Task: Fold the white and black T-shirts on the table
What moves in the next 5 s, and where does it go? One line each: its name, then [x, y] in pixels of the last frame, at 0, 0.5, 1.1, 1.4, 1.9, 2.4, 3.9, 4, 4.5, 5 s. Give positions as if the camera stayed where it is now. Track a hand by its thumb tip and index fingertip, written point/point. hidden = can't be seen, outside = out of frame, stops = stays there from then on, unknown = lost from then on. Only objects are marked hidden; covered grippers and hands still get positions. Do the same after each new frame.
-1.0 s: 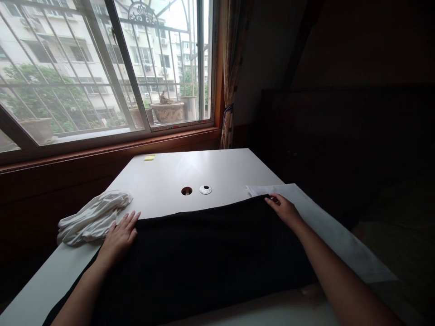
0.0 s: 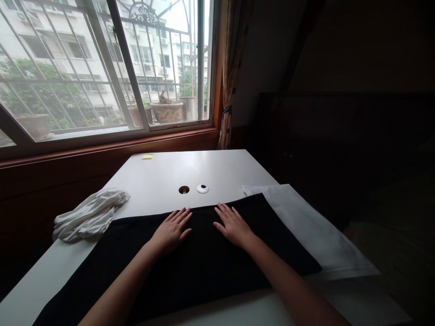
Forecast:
black T-shirt: [198, 255] [198, 256] [191, 256] [191, 256] [189, 259] [190, 258] [184, 264] [176, 266] [140, 265] [146, 271]
left hand: [192, 230]/[194, 213] [168, 229]/[170, 212] [125, 237]/[127, 220] [131, 236]/[133, 221] [132, 237]/[133, 220] [131, 236]/[132, 219] [66, 283]/[74, 268] [67, 283]/[75, 268] [61, 285]/[73, 271] [64, 281]/[72, 268]
right hand: [215, 223]/[215, 208] [226, 216]/[227, 204] [228, 214]/[229, 203] [230, 214]/[228, 203] [205, 249]/[198, 229] [255, 210]/[250, 200] [276, 222]/[275, 218] [258, 216]/[257, 213] [101, 305]/[107, 283] [194, 248]/[193, 225]

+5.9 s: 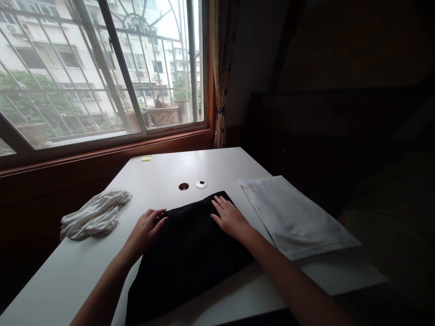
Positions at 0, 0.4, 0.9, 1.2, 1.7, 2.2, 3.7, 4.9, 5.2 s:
left hand: [167, 219]/[168, 212] [175, 219]/[173, 215] [177, 217]/[174, 204] [175, 215]/[173, 203] [172, 212]/[168, 205] [170, 212]/[167, 207] [173, 211]/[169, 202] [173, 211]/[170, 206] [174, 210]/[170, 206]
right hand: [212, 216]/[211, 203] [197, 221]/[198, 206] [190, 265]/[185, 250] [191, 308]/[186, 283] [196, 284]/[193, 282] [187, 308]/[190, 283] [203, 283]/[200, 283] [197, 243]/[202, 256] [204, 234]/[206, 245]

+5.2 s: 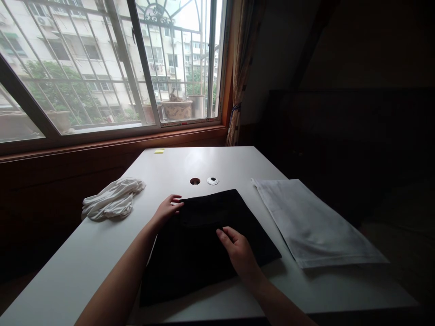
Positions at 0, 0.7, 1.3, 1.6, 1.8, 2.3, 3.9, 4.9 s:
black T-shirt: [204, 241] [198, 237] [191, 253] [195, 248] [198, 247] [201, 242] [172, 232] [205, 225]
left hand: [186, 203]/[182, 199] [159, 198]/[158, 186] [158, 215]/[164, 205] [187, 225]/[188, 209] [184, 222]/[183, 206] [178, 214]/[177, 202] [149, 220]/[143, 213] [183, 224]/[169, 209]
right hand: [217, 230]/[218, 240] [174, 289]/[172, 281] [193, 248]/[183, 240] [196, 224]/[193, 208] [208, 207]/[209, 195] [230, 202]/[228, 196] [211, 212]/[211, 200] [227, 211]/[224, 208]

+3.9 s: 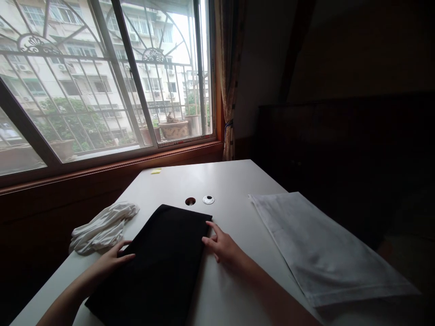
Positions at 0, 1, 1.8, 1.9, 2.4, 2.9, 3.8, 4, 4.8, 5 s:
black T-shirt: [162, 265] [197, 255] [200, 267] stops
left hand: [136, 251]/[133, 243] [171, 256]/[159, 237] [204, 288]/[210, 260] [208, 291]/[213, 261] [196, 300]/[196, 268] [208, 240]/[204, 222] [173, 228]/[172, 217] [172, 229]/[172, 217] [167, 226]/[167, 217] [164, 226]/[163, 217]
right hand: [204, 238]/[205, 223] [221, 236]/[219, 231] [208, 248]/[201, 236] [209, 250]/[203, 236] [212, 246]/[208, 232] [221, 236]/[213, 226] [196, 245]/[194, 226] [176, 243]/[176, 225] [220, 217]/[221, 209] [224, 218]/[224, 212]

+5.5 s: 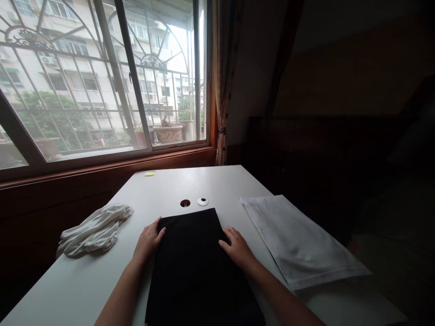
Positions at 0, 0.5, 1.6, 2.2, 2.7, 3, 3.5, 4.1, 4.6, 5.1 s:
black T-shirt: [196, 265] [193, 260] [205, 252] [254, 236] [305, 225] [298, 231] [302, 231] [300, 235] [299, 235] [297, 240]
left hand: [164, 228]/[161, 218] [169, 224]/[160, 214] [179, 224]/[164, 214] [215, 201]/[199, 187] [261, 192]/[241, 182] [259, 198]/[240, 191] [285, 228]/[261, 207] [268, 244]/[272, 237] [209, 227]/[211, 231] [207, 226]/[209, 229]
right hand: [221, 241]/[221, 229] [224, 262]/[225, 239] [242, 258]/[237, 237] [285, 223]/[279, 207] [333, 208]/[327, 194] [323, 219]/[317, 212] [332, 230]/[328, 221] [306, 219]/[303, 211] [258, 240]/[251, 222] [253, 201]/[254, 196]

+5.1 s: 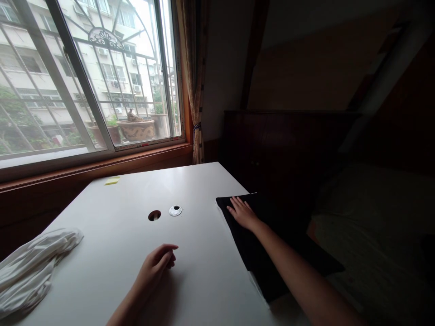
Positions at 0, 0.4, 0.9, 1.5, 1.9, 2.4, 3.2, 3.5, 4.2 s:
left hand: [173, 250]/[178, 250] [175, 250]/[180, 252] [175, 251]/[180, 252] [174, 251]/[180, 253] [174, 253]/[180, 254] [174, 255]/[181, 256] [175, 258]/[182, 259] [176, 259]/[182, 260] [177, 261]/[183, 261]
right hand: [228, 206]/[229, 198] [212, 221]/[211, 208] [231, 194]/[227, 192] [261, 189]/[259, 186] [204, 217]/[200, 210] [227, 221]/[224, 208] [303, 211]/[298, 206] [276, 214]/[270, 206] [236, 250]/[229, 231]

